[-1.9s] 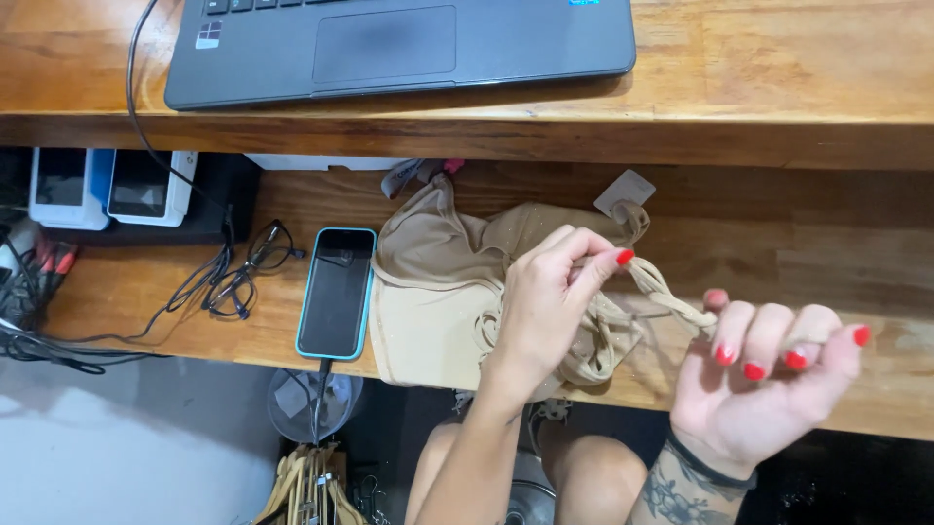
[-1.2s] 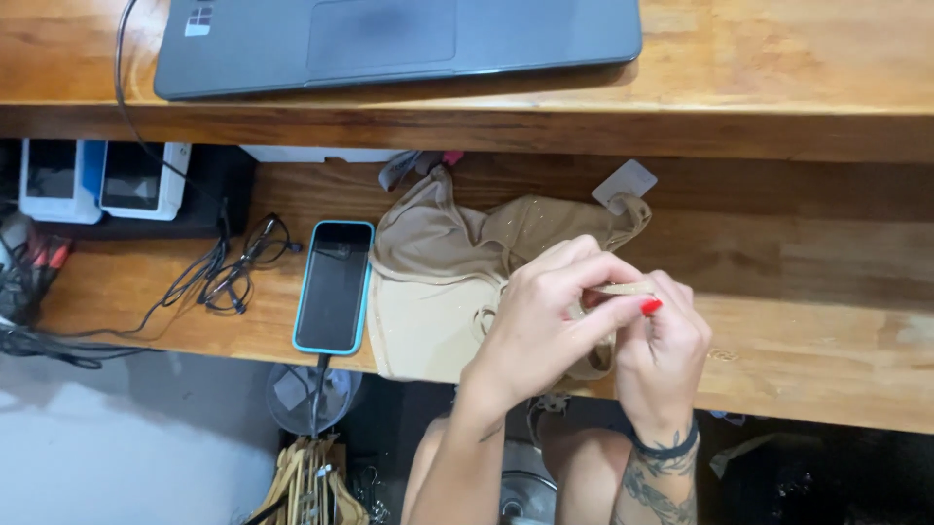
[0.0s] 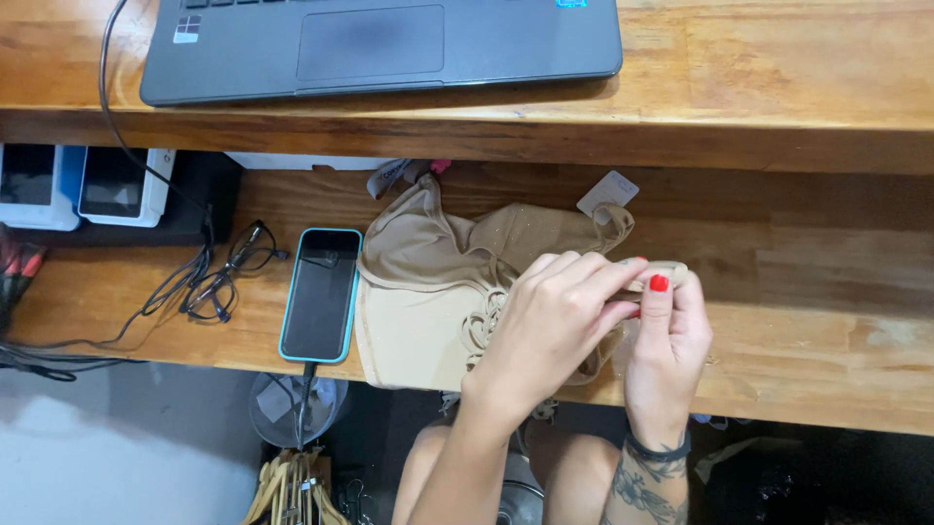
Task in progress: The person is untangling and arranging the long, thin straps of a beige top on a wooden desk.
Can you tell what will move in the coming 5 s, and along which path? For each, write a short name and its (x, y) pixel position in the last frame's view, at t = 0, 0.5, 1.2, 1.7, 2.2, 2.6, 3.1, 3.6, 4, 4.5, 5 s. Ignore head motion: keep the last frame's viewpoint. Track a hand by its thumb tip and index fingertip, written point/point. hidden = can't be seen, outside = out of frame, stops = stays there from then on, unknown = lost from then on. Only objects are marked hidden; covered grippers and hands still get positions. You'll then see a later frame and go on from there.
left hand: (632, 306)/(639, 264) (609, 300)/(621, 252) (616, 302)/(633, 247) (602, 297)/(610, 250) (626, 285)/(651, 249) (659, 278)/(671, 280) (652, 271)/(642, 271) (648, 275)/(656, 278) (660, 281)/(662, 277) (600, 239)/(606, 236) (610, 257)/(614, 228)
right hand: (659, 279)/(635, 285) (640, 280)/(630, 269) (645, 279)/(641, 259) (623, 263)/(617, 244) (652, 270)/(639, 248) (686, 275)/(709, 249) (669, 285)/(715, 270) (671, 279)/(659, 272) (657, 281)/(663, 280) (771, 290)/(752, 298) (739, 278)/(723, 285)

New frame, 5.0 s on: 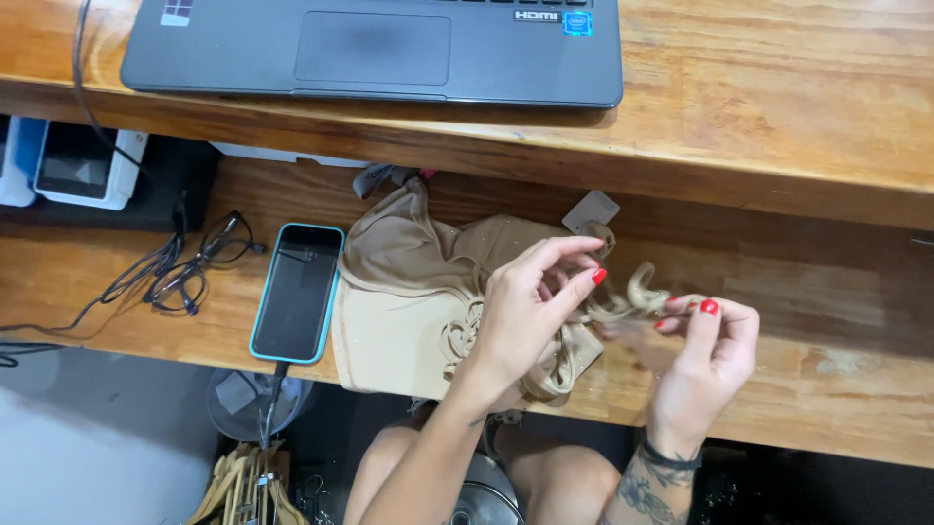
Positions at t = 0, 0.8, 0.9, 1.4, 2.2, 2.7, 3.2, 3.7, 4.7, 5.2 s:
left hand: (595, 277)/(601, 249) (448, 319)/(449, 302) (460, 311)/(456, 299) (491, 288)/(464, 306) (488, 289)/(483, 293) (498, 288)/(494, 261) (488, 275)/(490, 275) (511, 275)/(511, 278) (314, 266)/(306, 257) (203, 303)/(200, 294)
right hand: (712, 304)/(697, 310) (535, 306)/(510, 290) (522, 307)/(505, 290) (529, 320)/(518, 312) (533, 303)/(515, 277) (529, 290)/(529, 279) (505, 291)/(514, 271) (506, 302)/(515, 288) (563, 303)/(560, 306) (591, 308)/(596, 305)

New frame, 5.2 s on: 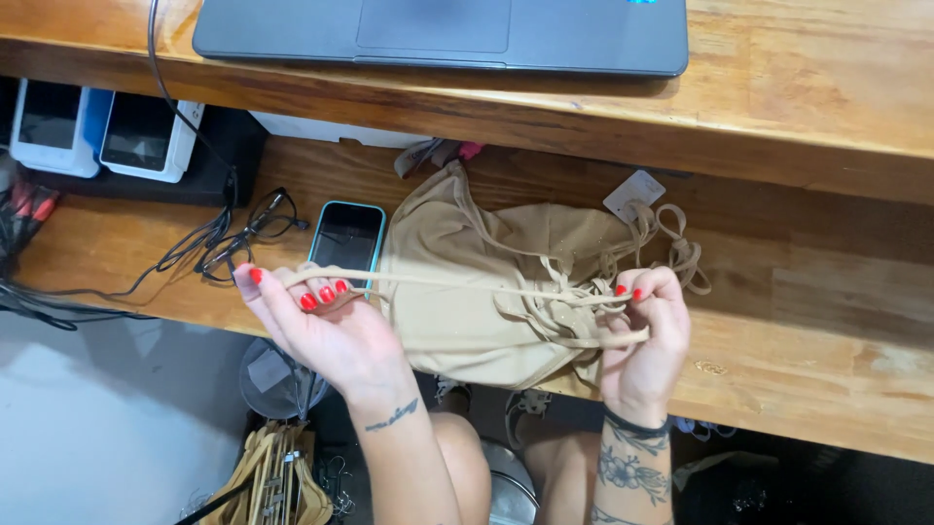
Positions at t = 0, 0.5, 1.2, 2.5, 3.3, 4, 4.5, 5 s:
left hand: (256, 275)/(252, 266) (546, 284)/(577, 267) (508, 245)/(531, 234) (452, 207)/(495, 218) (563, 286)/(545, 314) (582, 315)/(583, 288) (536, 299)/(533, 309) (499, 259)/(488, 279)
right hand: (637, 297)/(643, 293) (591, 301)/(579, 291) (567, 285)/(555, 295) (535, 390)/(522, 398) (542, 313)/(535, 323) (574, 306)/(612, 246) (714, 302)/(772, 284) (709, 307)/(756, 278)

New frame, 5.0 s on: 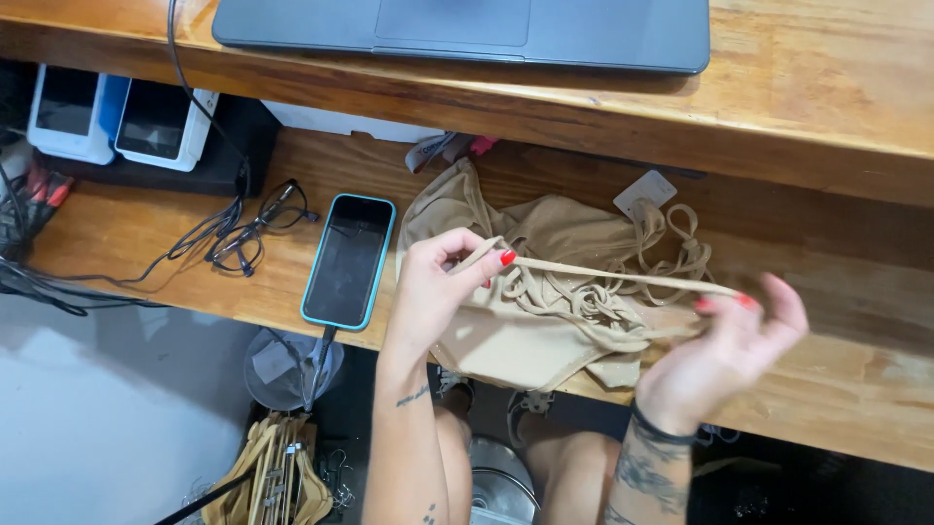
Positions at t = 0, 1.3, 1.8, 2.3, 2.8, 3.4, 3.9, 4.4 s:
left hand: (508, 254)/(497, 275) (553, 276)/(542, 299) (537, 292)/(509, 323) (535, 276)/(554, 270) (599, 340)/(573, 348) (562, 273)/(575, 322) (579, 290)/(578, 360) (529, 290)/(514, 307)
right hand: (719, 308)/(769, 281) (612, 311)/(582, 325) (641, 274)/(616, 280) (760, 325)/(763, 299) (599, 304)/(588, 289) (605, 315)/(638, 271) (576, 299)/(632, 232) (668, 312)/(643, 319)

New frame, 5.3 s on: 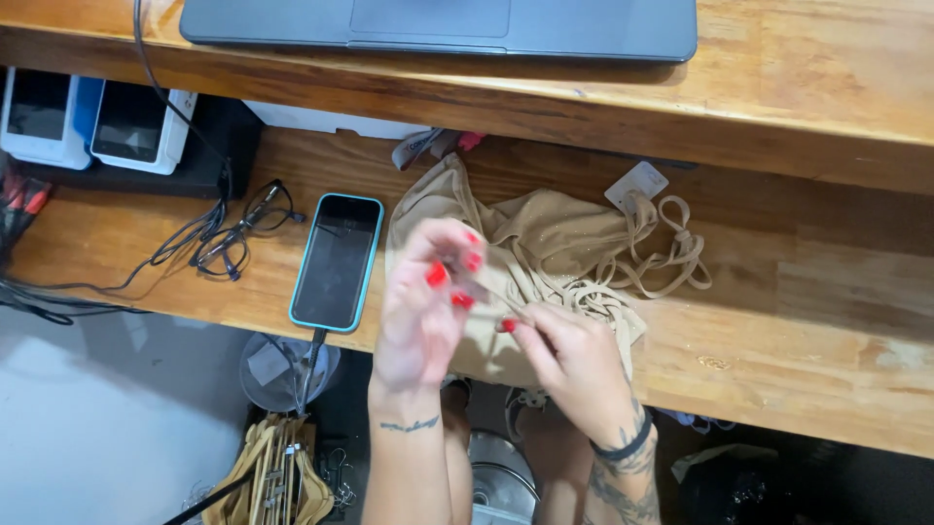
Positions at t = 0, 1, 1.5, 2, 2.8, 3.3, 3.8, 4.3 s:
left hand: (431, 283)/(465, 251) (563, 308)/(582, 263) (585, 291)/(572, 291) (590, 307)/(584, 325) (552, 302)/(556, 290) (486, 227)/(485, 237) (559, 298)/(552, 306) (587, 272)/(567, 261)
right hand: (515, 324)/(524, 343) (599, 279)/(580, 274) (609, 268)/(589, 259) (592, 318)/(603, 312) (614, 303)/(605, 302) (547, 383)/(522, 385) (568, 310)/(586, 297) (634, 274)/(654, 261)

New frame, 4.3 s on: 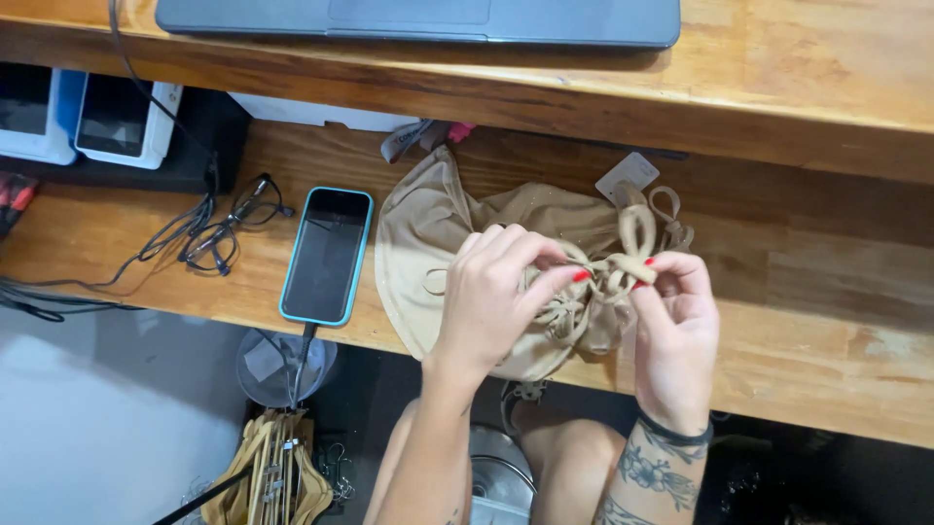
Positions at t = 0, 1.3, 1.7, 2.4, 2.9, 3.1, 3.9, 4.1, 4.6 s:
left hand: (584, 273)/(564, 262) (572, 269)/(573, 265) (592, 284)/(598, 273) (587, 270)/(590, 261) (557, 253)/(562, 249) (554, 251)/(563, 251) (574, 256)/(583, 258) (578, 259)/(584, 259) (536, 230)/(541, 219)
right hand: (632, 274)/(653, 261) (691, 274)/(658, 295) (668, 273)/(648, 271) (590, 281)/(597, 269) (587, 289)/(585, 270) (647, 296)/(617, 289) (588, 274)/(602, 235) (584, 274)/(587, 261) (624, 278)/(638, 274)

